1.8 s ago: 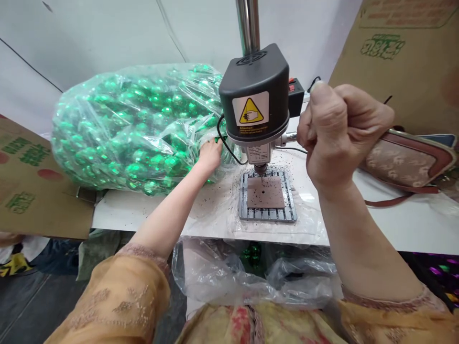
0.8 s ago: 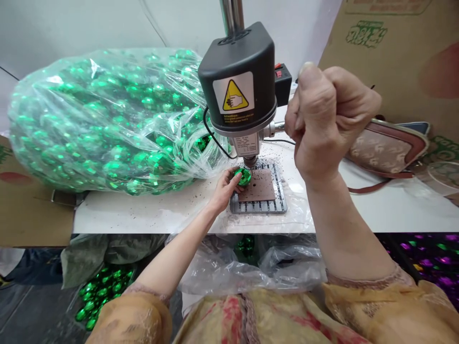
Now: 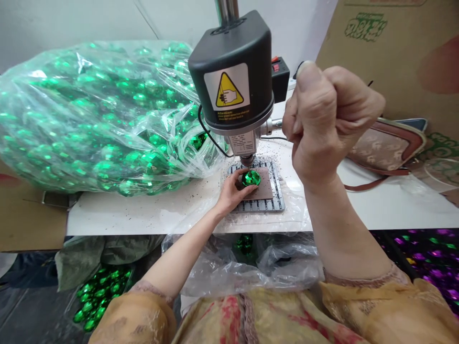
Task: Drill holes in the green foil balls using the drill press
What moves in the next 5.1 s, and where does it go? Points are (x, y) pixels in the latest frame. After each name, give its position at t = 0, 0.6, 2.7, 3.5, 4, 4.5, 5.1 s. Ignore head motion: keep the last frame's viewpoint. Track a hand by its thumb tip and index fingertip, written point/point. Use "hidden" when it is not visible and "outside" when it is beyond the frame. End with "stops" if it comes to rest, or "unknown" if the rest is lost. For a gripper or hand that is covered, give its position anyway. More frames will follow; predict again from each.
metal drill press lever: (278, 124) (278, 129) (284, 136) (280, 139) (275, 137) (272, 129) (270, 123)
left hand: (257, 185)/(249, 171) (258, 186)/(250, 171) (283, 323)/(298, 309) unknown
right hand: (306, 63)/(311, 127) (295, 121)/(309, 160) (302, 28)/(311, 106) (300, 50)/(299, 122) (296, 64)/(298, 129) (292, 72)/(297, 132) (295, 69)/(297, 132)

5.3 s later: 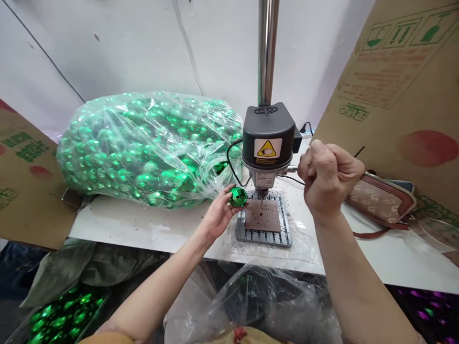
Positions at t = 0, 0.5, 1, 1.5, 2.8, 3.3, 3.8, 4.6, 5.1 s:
green foil ball: (239, 197) (251, 205) (257, 205) (263, 210) (264, 209) (264, 209) (254, 273) hidden hidden
left hand: (233, 192)/(235, 184) (250, 199)/(247, 196) (261, 210)/(254, 198) (268, 215)/(262, 202) (269, 214)/(262, 203) (269, 214)/(262, 203) (263, 289)/(258, 271) (235, 231)/(246, 235) (223, 172)/(226, 166)
right hand: (312, 144)/(313, 178) (316, 142)/(315, 175) (316, 144)/(319, 174) (316, 143)/(318, 174) (305, 188)/(317, 208) (306, 177)/(313, 203) (309, 134)/(320, 167) (310, 136)/(313, 171) (310, 139)/(311, 175)

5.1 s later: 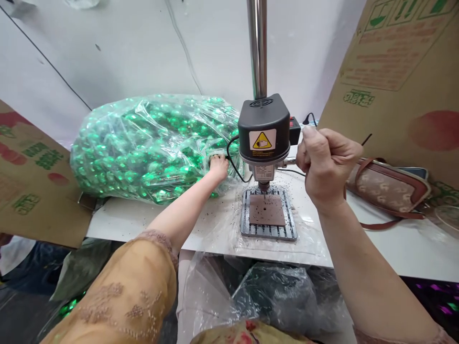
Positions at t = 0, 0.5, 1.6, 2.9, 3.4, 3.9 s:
green foil ball: hidden (223, 168) (261, 199) (267, 204) stops
left hand: (225, 168)/(228, 162) (220, 178)/(228, 169) (263, 202)/(256, 192) (273, 210)/(265, 196) stops
right hand: (305, 127)/(309, 164) (305, 128)/(308, 164) (310, 126)/(314, 162) (300, 105)/(312, 145) (308, 148)/(320, 182) (305, 166)/(320, 196)

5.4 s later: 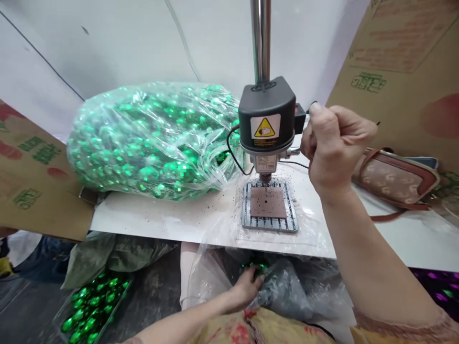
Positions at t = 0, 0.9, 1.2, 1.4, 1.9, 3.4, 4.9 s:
green foil ball: hidden hidden hidden (223, 156) (238, 186) (267, 196) (268, 198)
metal drill press lever: (296, 151) (296, 148) (297, 146) (298, 148) (296, 151) (297, 147) (299, 161)
left hand: (269, 277)/(273, 269) (222, 161)/(227, 159) (222, 158)/(228, 153) (225, 162)/(227, 148) (233, 179)/(232, 175) (274, 204)/(265, 189) (275, 204)/(265, 189)
right hand: (311, 106)/(315, 146) (311, 106)/(312, 149) (311, 110)/(314, 151) (311, 110)/(312, 152) (312, 109)/(315, 151) (313, 117)/(319, 155) (301, 176)/(317, 197)

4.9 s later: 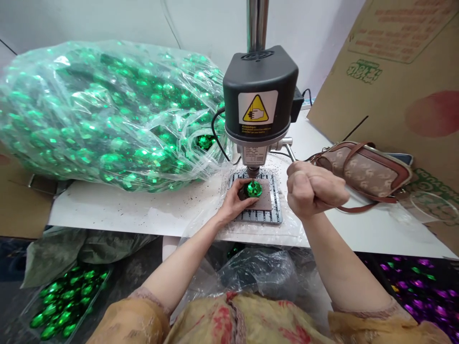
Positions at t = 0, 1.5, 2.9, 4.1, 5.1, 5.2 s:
green foil ball: hidden hidden (213, 166) (252, 187) stops
metal drill press lever: (291, 154) (289, 139) (288, 138) (295, 136) (291, 146) (291, 148)
left hand: (260, 197)/(251, 181) (204, 146)/(209, 141) (201, 155)/(215, 161) (257, 195)/(250, 179) stops
right hand: (292, 172)/(306, 194) (317, 88)/(313, 141) (317, 93)/(313, 143) (324, 85)/(317, 142) (305, 156)/(315, 184) (298, 163)/(315, 188)

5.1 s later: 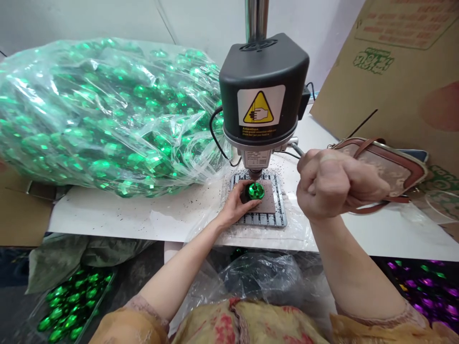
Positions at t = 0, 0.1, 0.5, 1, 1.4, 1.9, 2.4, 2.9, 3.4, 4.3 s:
green foil ball: (256, 191) (256, 192) (255, 191) (242, 268) hidden hidden hidden hidden hidden hidden
green foil ball: hidden hidden hidden hidden hidden hidden hidden (212, 169) (234, 187) (236, 187)
metal drill press lever: (298, 150) (298, 152) (299, 147) (299, 145) (297, 146) (300, 144) (301, 143) (301, 142) (304, 140) (305, 143)
left hand: (262, 200)/(254, 183) (262, 200)/(254, 183) (262, 199)/(254, 182) (246, 286)/(251, 273) (242, 268)/(256, 269) (216, 153)/(219, 149) (208, 148)/(214, 141) (219, 176)/(223, 164) (229, 179)/(231, 176) (233, 179)/(232, 175)
right hand: (317, 163)/(327, 191) (308, 170)/(326, 197) (317, 140)/(318, 183) (337, 73)/(335, 137) (331, 92)/(323, 151) (332, 95)/(324, 155) (331, 97)/(321, 156) (332, 95)/(323, 155) (335, 92)/(327, 153) (338, 93)/(326, 155)

